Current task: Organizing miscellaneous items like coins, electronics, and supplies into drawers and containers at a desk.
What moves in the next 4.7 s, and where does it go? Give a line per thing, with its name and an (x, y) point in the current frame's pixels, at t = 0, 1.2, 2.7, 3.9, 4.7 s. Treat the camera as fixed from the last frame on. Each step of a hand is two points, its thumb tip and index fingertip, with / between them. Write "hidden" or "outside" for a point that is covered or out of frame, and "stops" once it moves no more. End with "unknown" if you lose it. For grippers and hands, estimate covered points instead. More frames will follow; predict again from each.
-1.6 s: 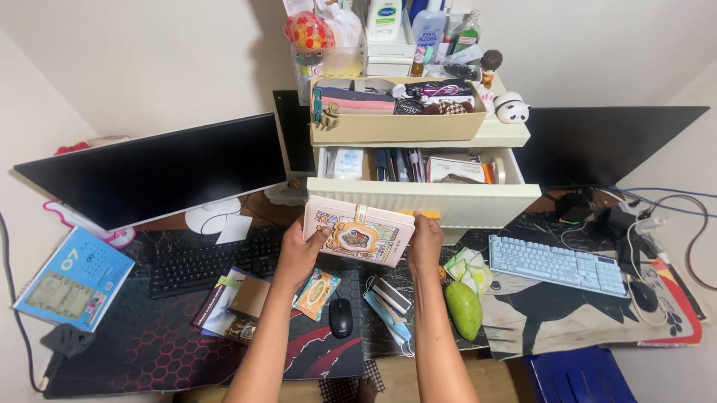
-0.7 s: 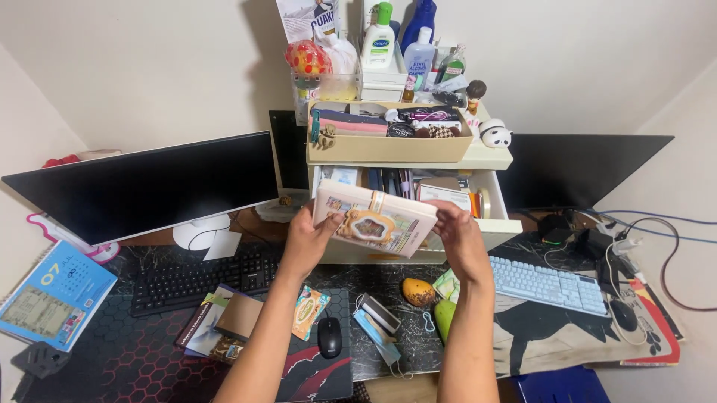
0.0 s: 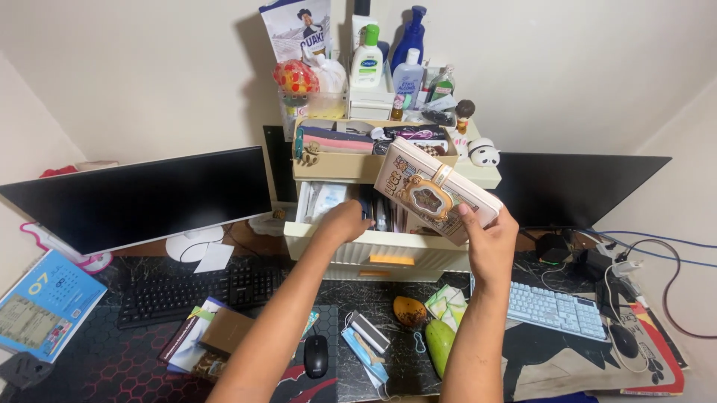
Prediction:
pink illustrated planner: (435, 194) (404, 193) (360, 185) (334, 185) (343, 201)
white plastic packet: (326, 200) (337, 204) (316, 200) (336, 220) (283, 194)
left hand: (371, 223)/(358, 220) (338, 205)/(345, 193) (304, 207)/(303, 191) (312, 223)/(335, 208) (249, 199)/(262, 179)
right hand: (461, 207)/(468, 196) (422, 201)/(428, 188) (384, 206)/(381, 178) (351, 200)/(343, 173) (352, 213)/(353, 201)

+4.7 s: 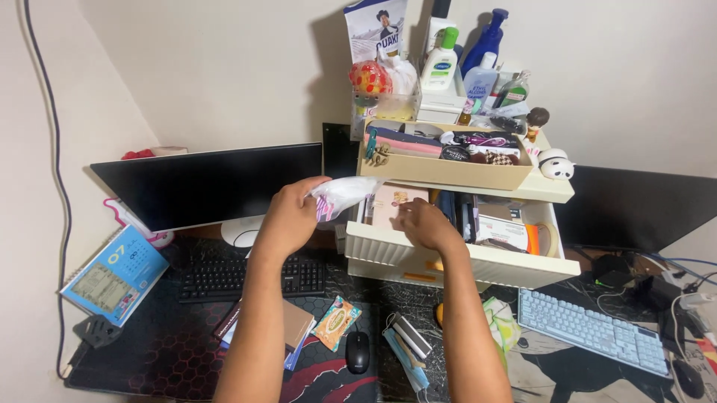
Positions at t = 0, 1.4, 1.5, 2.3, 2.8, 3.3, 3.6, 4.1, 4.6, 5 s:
white plastic packet: (342, 195) (491, 237) (490, 224) (488, 215) (499, 205) stops
small brown notebook: (292, 324) (292, 324) (292, 324) (292, 324) (292, 324) (279, 308) (277, 307) (258, 271) (309, 218) (371, 208)
left hand: (312, 198)/(325, 180) (458, 226)/(475, 221) (463, 217)/(472, 204) (460, 228)/(474, 206) (347, 230)/(353, 216) (258, 302)/(257, 296) (274, 321)/(266, 322) (248, 270)/(244, 267) (320, 223)/(311, 190) (364, 211)/(358, 199)
right hand: (402, 219)/(403, 207) (521, 250)/(526, 232) (525, 232)/(531, 228) (520, 218)/(517, 213) (375, 245)/(368, 245) (293, 290)/(294, 286) (287, 312)/(293, 290) (277, 286)/(273, 271) (351, 239)/(340, 217) (398, 225)/(382, 205)

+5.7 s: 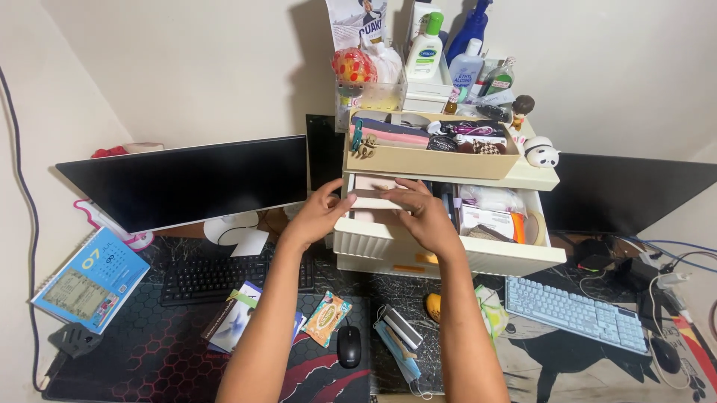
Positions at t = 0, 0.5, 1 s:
left hand: (355, 198)/(351, 184) (365, 211)/(360, 208) (364, 219)/(351, 203)
right hand: (399, 214)/(384, 196) (412, 210)/(398, 193) (415, 202)/(412, 184)

